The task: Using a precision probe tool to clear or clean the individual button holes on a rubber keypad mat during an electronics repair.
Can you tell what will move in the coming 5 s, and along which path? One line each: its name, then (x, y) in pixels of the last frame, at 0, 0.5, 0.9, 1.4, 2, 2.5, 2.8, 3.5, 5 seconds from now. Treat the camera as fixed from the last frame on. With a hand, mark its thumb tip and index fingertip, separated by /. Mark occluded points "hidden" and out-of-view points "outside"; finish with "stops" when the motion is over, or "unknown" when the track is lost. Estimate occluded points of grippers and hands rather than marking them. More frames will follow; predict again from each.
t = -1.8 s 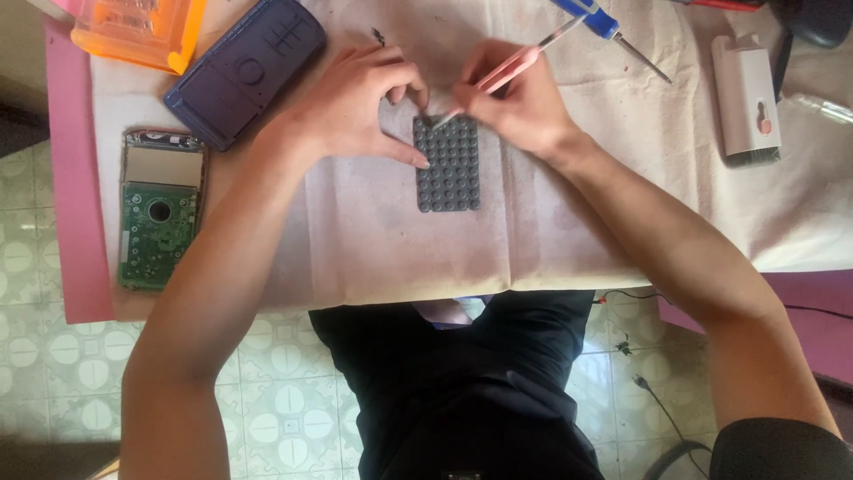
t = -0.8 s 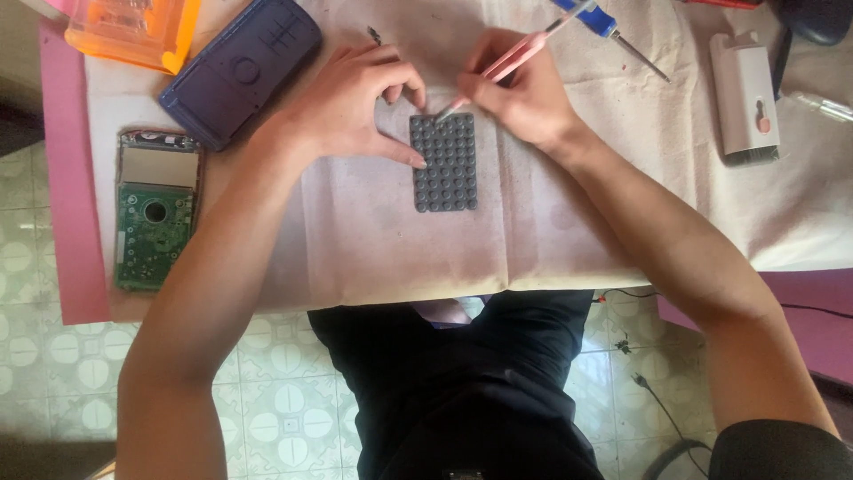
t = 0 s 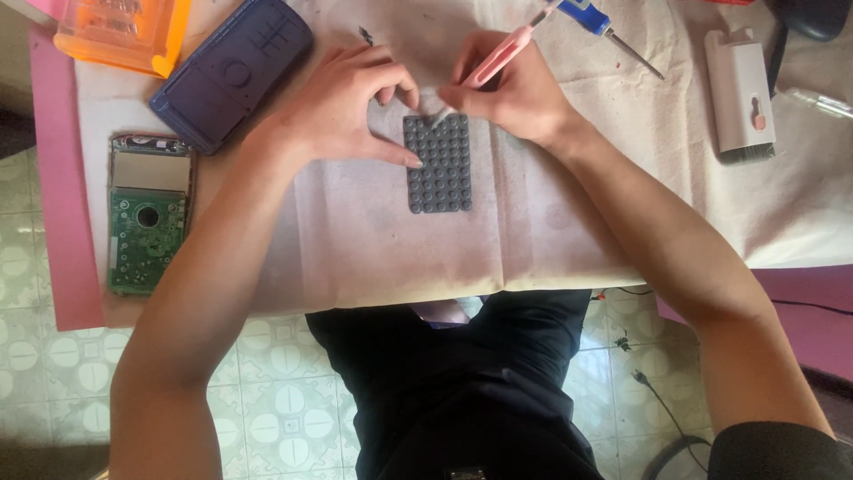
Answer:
pink precision cleaning pen: (501, 56) (505, 50) (506, 50) (511, 50) (509, 52) (515, 42) (512, 47) (528, 40) (519, 45)
right hand: (438, 94)/(459, 88) (447, 84)/(465, 76) (444, 83)/(463, 78) (452, 87)/(471, 81) (447, 93)/(466, 86) (459, 81)/(473, 71) (458, 86)/(474, 77) (473, 73)/(491, 67) (473, 87)/(481, 77)

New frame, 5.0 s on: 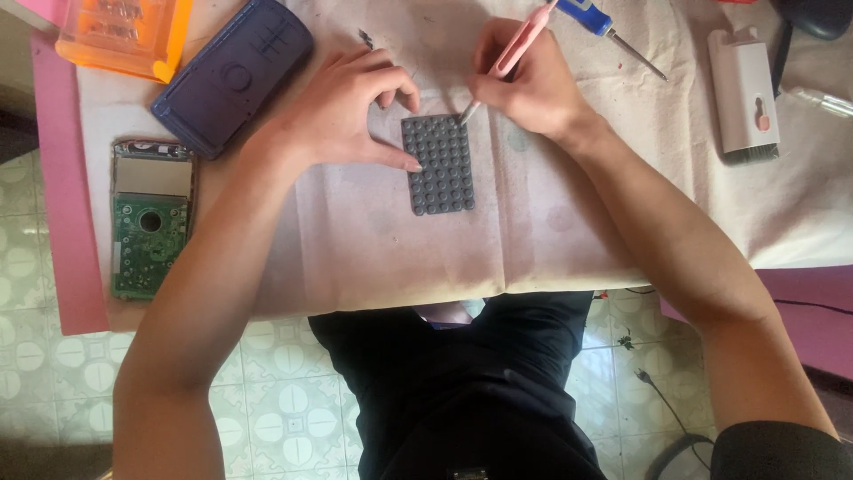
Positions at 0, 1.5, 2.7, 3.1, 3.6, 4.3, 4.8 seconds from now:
right hand: (474, 89)/(482, 80) (485, 80)/(490, 70) (464, 75)/(483, 72) (477, 70)/(488, 61) (454, 94)/(474, 89) (463, 89)/(479, 85) (461, 84)/(479, 81)

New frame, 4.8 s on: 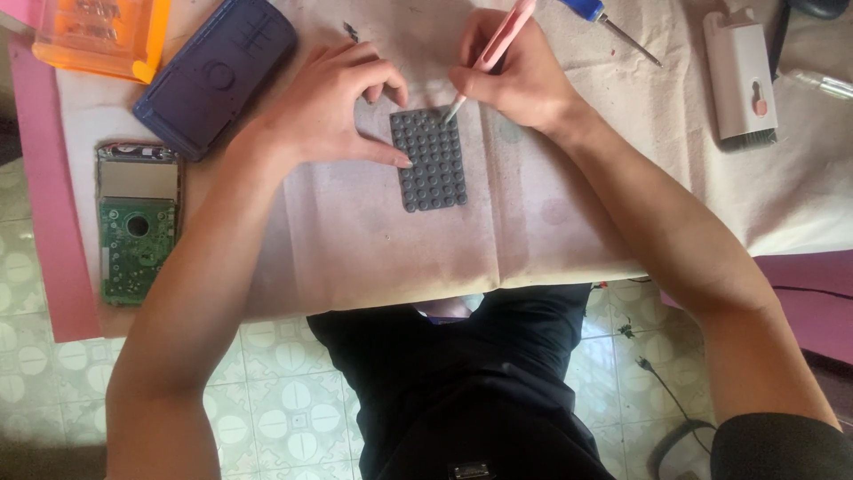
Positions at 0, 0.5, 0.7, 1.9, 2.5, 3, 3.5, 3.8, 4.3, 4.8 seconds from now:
pink precision cleaning pen: (503, 40) (505, 38) (507, 33) (466, 70) (466, 82) (465, 88) (467, 85) (464, 89) (468, 88) (479, 78)
right hand: (450, 76)/(468, 72) (450, 77)/(470, 72) (460, 78)/(475, 72) (417, 94)/(411, 71) (408, 114)/(426, 112) (409, 124)/(429, 118) (408, 122)/(427, 114) (405, 125)/(424, 118) (409, 123)/(424, 118) (422, 117)/(441, 110)

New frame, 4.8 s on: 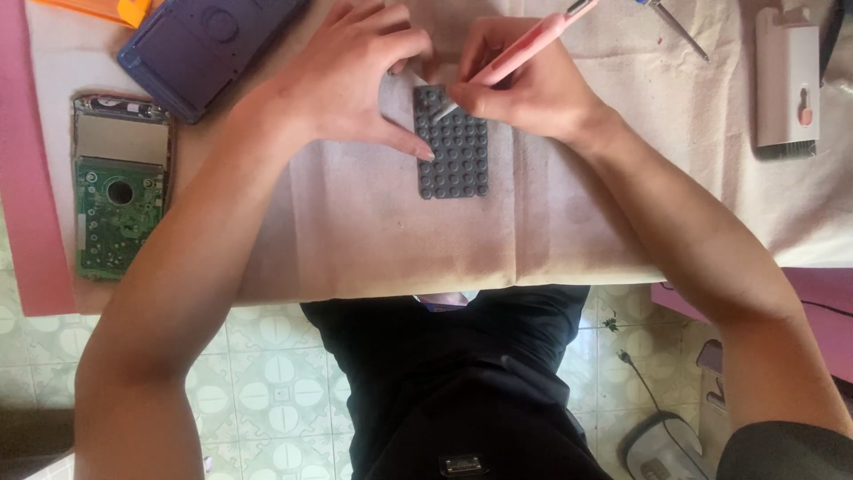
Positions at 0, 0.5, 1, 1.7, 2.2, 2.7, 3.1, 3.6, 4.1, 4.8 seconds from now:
pink precision cleaning pen: (518, 55) (514, 56) (516, 55) (517, 53) (538, 50) (530, 92) (528, 109) (524, 106) (523, 119) (524, 117)
left hand: (425, 165)/(414, 79) (424, 168)/(415, 78) (423, 165)/(411, 76) (423, 162)/(407, 76) (418, 98)/(422, 93) (418, 101)/(416, 92) (423, 110)/(416, 99) (422, 102)/(419, 88) (417, 112)/(419, 96) (418, 108)/(418, 95)
right hand: (450, 93)/(472, 86) (449, 94)/(467, 90) (446, 96)/(464, 91) (447, 103)/(466, 96) (467, 76)/(480, 71) (454, 107)/(477, 109) (460, 116)/(476, 112) (465, 117)/(473, 110) (466, 130)/(474, 121) (452, 128)/(471, 128)

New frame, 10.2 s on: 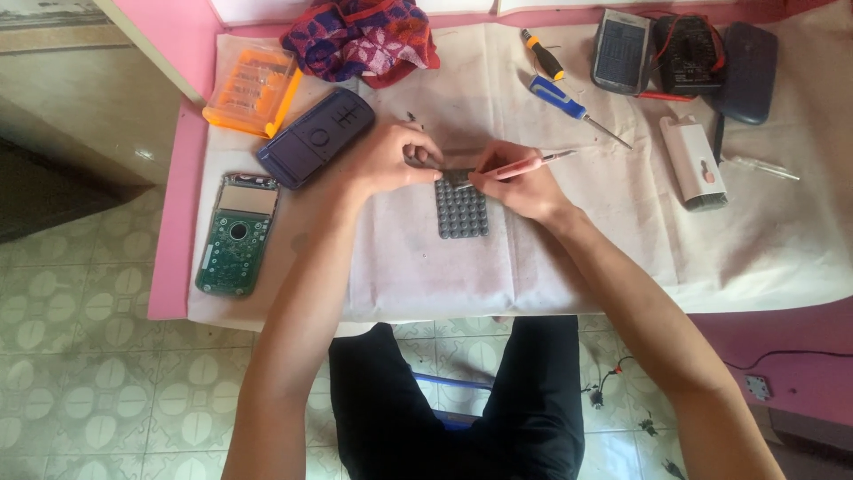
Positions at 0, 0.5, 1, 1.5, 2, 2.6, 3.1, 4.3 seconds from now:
pink precision cleaning pen: (516, 168) (524, 164) (524, 168) (527, 165) (536, 160) (535, 160) (539, 155) (540, 153)
right hand: (470, 181)/(480, 180) (479, 176)/(488, 176) (479, 180)/(488, 180) (480, 177)/(490, 177) (486, 167)/(500, 169) (488, 175)/(498, 174) (487, 163)/(502, 166) (492, 167)/(505, 168)

